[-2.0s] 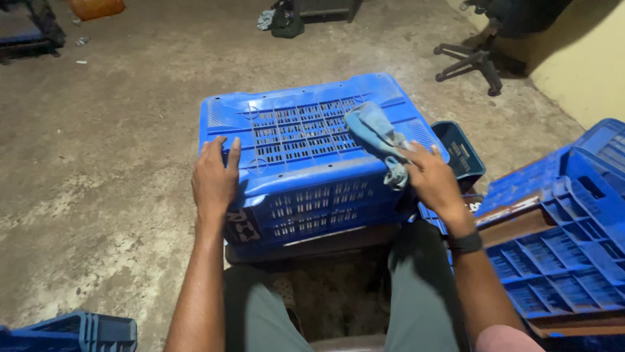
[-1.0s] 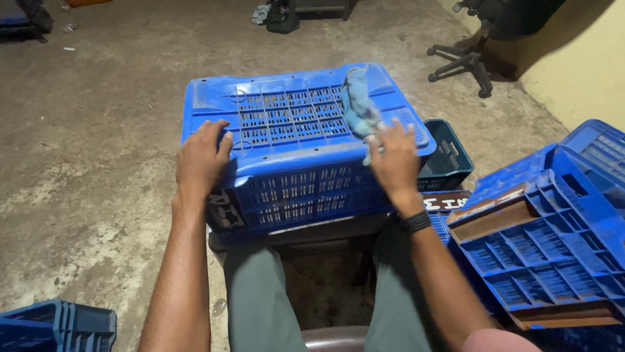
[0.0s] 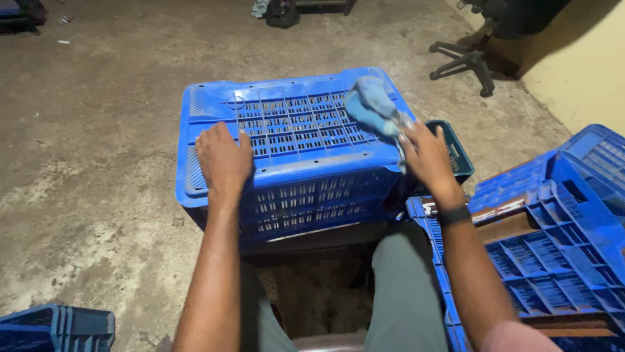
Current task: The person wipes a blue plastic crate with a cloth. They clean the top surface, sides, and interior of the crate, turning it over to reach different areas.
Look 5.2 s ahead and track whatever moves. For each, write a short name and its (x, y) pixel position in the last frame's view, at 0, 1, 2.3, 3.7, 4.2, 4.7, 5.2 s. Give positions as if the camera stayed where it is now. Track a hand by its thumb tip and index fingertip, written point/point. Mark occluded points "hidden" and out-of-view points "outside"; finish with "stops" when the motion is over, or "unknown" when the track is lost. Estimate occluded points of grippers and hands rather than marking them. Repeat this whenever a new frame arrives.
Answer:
light blue cloth: (376, 110) (383, 121) (325, 97) (357, 72) (259, 88) (227, 121) (334, 144)
left hand: (244, 131)/(226, 130) (269, 153)/(253, 132) (230, 124)/(225, 123) (184, 124)/(179, 127) (182, 121)/(173, 123) (144, 135)/(133, 128) (140, 137)/(134, 132)
right hand: (400, 140)/(398, 128) (403, 144)/(408, 136) (343, 132)/(329, 116) (371, 86)/(364, 77) (250, 86)/(242, 78) (196, 165)/(175, 159) (371, 161)/(369, 130)

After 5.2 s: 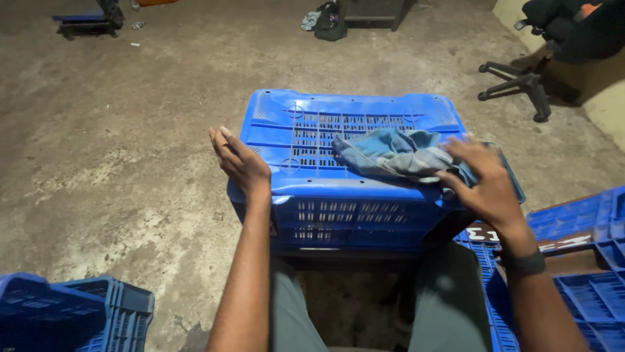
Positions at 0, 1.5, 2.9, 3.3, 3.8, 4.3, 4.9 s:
light blue cloth: (400, 156) (421, 153) (248, 122) (269, 136) (268, 124) (276, 125) (285, 126)
left hand: (224, 131)/(215, 126) (232, 125)/(242, 129) (232, 126)/(237, 125) (249, 128)/(243, 124) (267, 141)/(258, 128) stops
right hand: (438, 178)/(440, 146) (399, 175)/(407, 157) (268, 159)/(244, 133) (302, 164)/(272, 149) (299, 134)/(278, 130) (323, 143)/(282, 136) (332, 128)/(298, 129)

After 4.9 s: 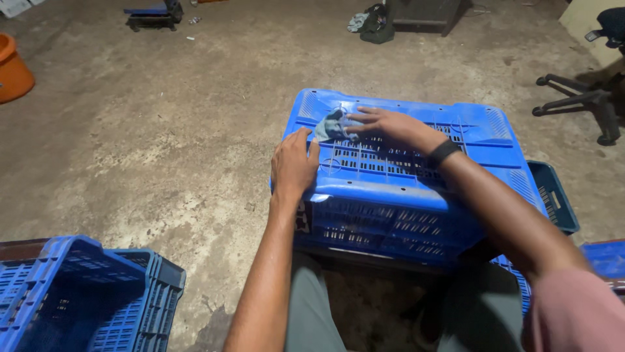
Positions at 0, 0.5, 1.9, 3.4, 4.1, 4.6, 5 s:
blue plastic crate: (405, 176) (399, 176) (391, 178) (391, 178) (402, 178) stops
light blue cloth: (333, 127) (348, 139) (429, 148) (433, 105) (336, 95) (491, 134) (354, 160)
left hand: (314, 140)/(309, 132) (313, 142)/(308, 133) (308, 137)/(308, 136) (310, 138)/(309, 134) (307, 132)/(302, 129) (306, 130)/(302, 129) (307, 138)/(304, 132)
right hand: (380, 133)/(345, 131) (415, 171)/(364, 157) (467, 180)/(441, 164) (439, 120)/(440, 101) (355, 112)/(343, 103) (515, 165)/(491, 139) (378, 219)/(349, 182)

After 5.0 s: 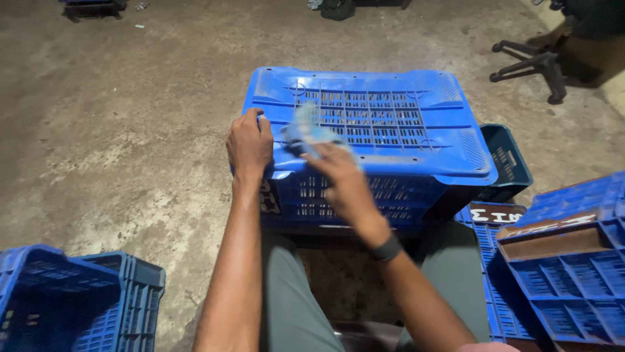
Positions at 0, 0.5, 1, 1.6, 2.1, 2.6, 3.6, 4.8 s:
blue plastic crate: (363, 150) (362, 150) (359, 153) (355, 141) (348, 152) (333, 146) (333, 139) (340, 144)
light blue cloth: (311, 132) (459, 156) (487, 217) (524, 138) (509, 101) (463, 96) (467, 84) (441, 111)
left hand: (262, 116)/(259, 111) (257, 107)/(259, 114) (193, 180)/(206, 167) (214, 119)/(230, 131) (228, 88)/(224, 105) (380, 102)/(366, 83) (380, 113)/(372, 85) (384, 103)/(367, 90)
right hand: (341, 187)/(308, 154) (468, 208)/(454, 180) (489, 224)/(493, 201) (529, 133)/(526, 109) (512, 124)/(510, 95) (453, 142)/(447, 114) (452, 132)/(455, 103) (440, 148)/(423, 120)

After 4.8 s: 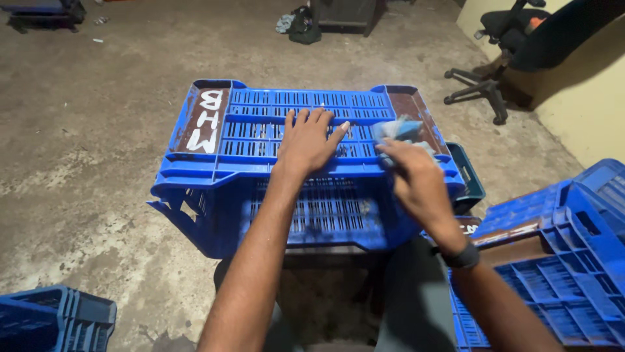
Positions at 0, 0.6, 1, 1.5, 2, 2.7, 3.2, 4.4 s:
blue plastic crate: (308, 166) (300, 172) (319, 165) (321, 164) (322, 164) (326, 168) (324, 164) (320, 166)
light blue cloth: (398, 137) (370, 140) (302, 133) (372, 131) (234, 135) (183, 139) (176, 129) (177, 131)
left hand: (347, 127)/(331, 115) (269, 96)/(266, 89) (196, 123)/(181, 112) (195, 122)/(180, 107) (191, 120)/(167, 117) (142, 112)/(185, 111) (142, 113)/(155, 105) (175, 109)/(149, 108)
right hand: (399, 171)/(383, 144) (380, 175)/(375, 151) (282, 164)/(279, 145) (387, 158)/(374, 139) (254, 176)/(232, 155) (190, 191)/(168, 165) (200, 158)/(167, 152) (194, 158)/(182, 152)

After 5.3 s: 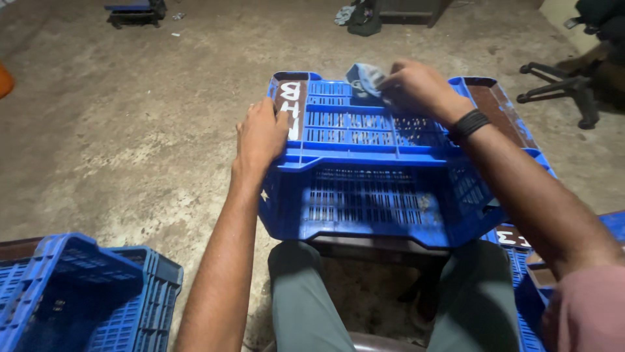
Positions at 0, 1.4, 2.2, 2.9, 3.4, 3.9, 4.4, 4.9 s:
light blue cloth: (367, 81) (407, 82) (472, 102) (406, 116) (376, 112) (411, 121) (314, 126) (398, 104)
left hand: (283, 111)/(272, 109) (292, 116)/(279, 104) (290, 117)/(280, 103) (289, 116)/(283, 98) (285, 109)/(282, 100) (284, 106)/(281, 100) (277, 108)/(275, 104) (281, 104)/(277, 107)
right hand: (389, 100)/(384, 94) (421, 92)/(408, 83) (504, 144)/(479, 112) (434, 165)/(412, 129) (393, 166)/(369, 125) (447, 175)/(415, 138) (327, 166)/(292, 145) (422, 145)/(398, 114)

